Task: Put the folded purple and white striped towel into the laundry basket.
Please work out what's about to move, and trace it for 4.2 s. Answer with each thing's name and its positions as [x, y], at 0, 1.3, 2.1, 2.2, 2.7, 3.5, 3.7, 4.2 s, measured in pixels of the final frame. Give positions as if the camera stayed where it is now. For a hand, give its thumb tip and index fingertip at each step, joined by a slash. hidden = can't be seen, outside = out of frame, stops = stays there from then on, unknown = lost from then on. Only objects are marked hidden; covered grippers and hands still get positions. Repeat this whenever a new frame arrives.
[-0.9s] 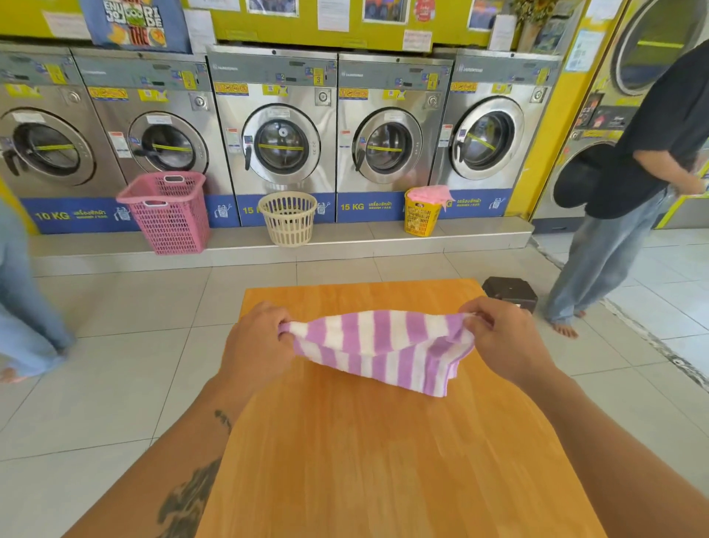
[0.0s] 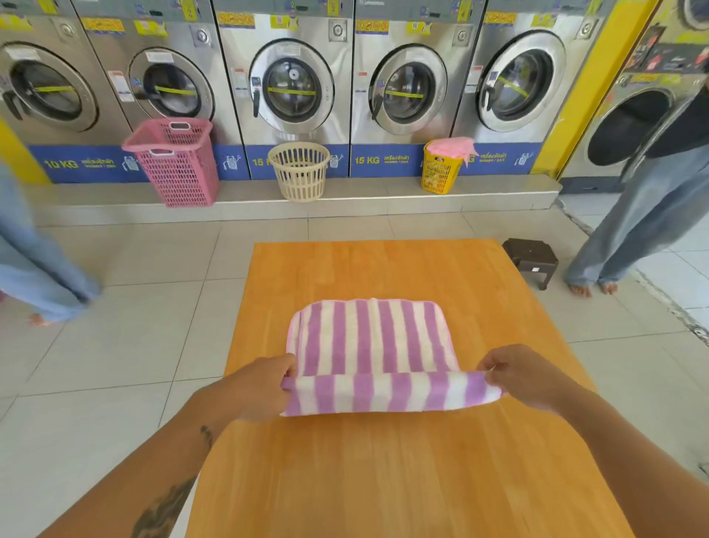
purple and white striped towel: [377, 361] [394, 371] [367, 376] [365, 375] [351, 375] [349, 376] [349, 376] [352, 412]
left hand: [281, 394]/[287, 389] [362, 352]/[356, 320] [344, 465]/[367, 404] [354, 462]/[369, 401] [318, 366]/[308, 332] [313, 360]/[311, 333] [315, 358]/[310, 335] [314, 390]/[304, 373]
right hand: [495, 379]/[482, 382] [438, 370]/[437, 351] [427, 406]/[406, 395] [423, 403]/[400, 386] [387, 363]/[378, 328] [375, 352]/[355, 332] [373, 354]/[356, 333] [373, 392]/[370, 367]

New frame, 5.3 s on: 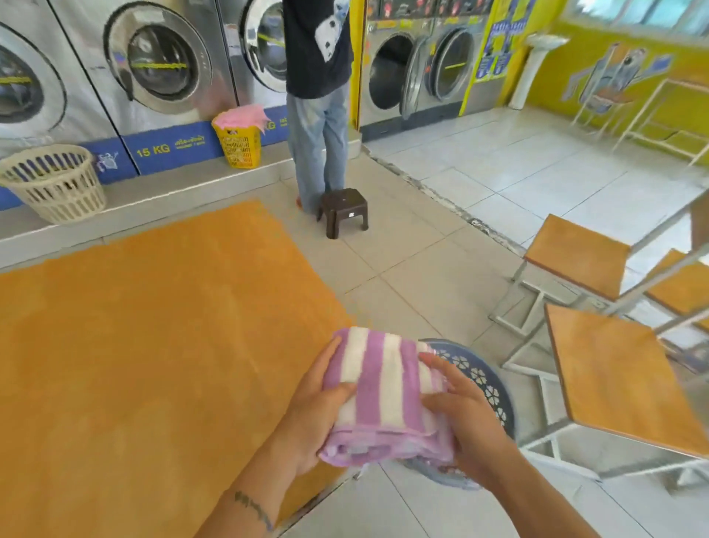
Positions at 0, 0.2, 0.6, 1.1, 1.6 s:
purple and white striped towel: [383, 396] [468, 397] [507, 355] [480, 364] [440, 399]
left hand: [362, 386]/[362, 339] [445, 373]/[456, 333] [460, 318]/[460, 325] [460, 358]/[450, 337] [427, 400]/[417, 387]
right hand: [431, 401]/[424, 358] [515, 371]/[508, 347] [553, 344]/[537, 324] [510, 362]/[495, 355] [465, 398]/[452, 390]

